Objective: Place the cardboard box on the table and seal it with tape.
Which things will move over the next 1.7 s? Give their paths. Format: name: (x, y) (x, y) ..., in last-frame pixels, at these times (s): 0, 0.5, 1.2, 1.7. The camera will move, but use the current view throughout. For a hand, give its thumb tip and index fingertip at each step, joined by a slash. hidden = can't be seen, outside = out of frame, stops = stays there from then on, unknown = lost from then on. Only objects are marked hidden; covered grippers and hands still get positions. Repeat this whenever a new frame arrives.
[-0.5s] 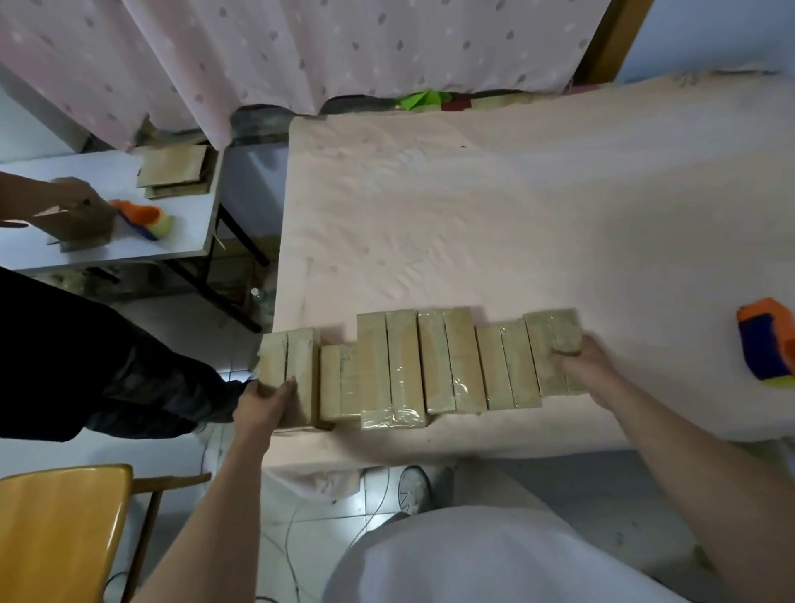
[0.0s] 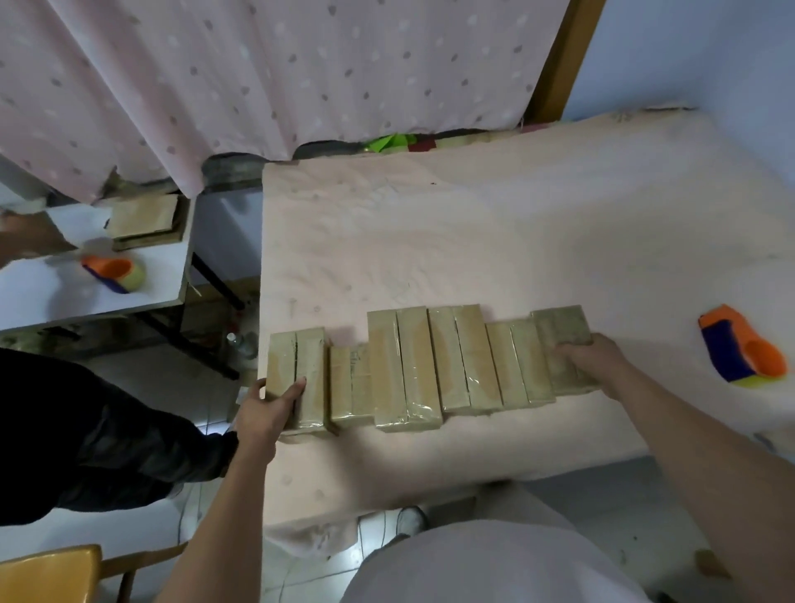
row of taped cardboard boxes: (431, 366) (541, 274) (662, 228) (631, 242)
left hand: (304, 374)/(274, 380) (421, 279)/(386, 283) (565, 231)/(535, 234) (534, 262)/(514, 265)
right hand: (555, 351)/(556, 345) (661, 257)/(664, 261) (756, 211)/(758, 219) (721, 222)/(728, 229)

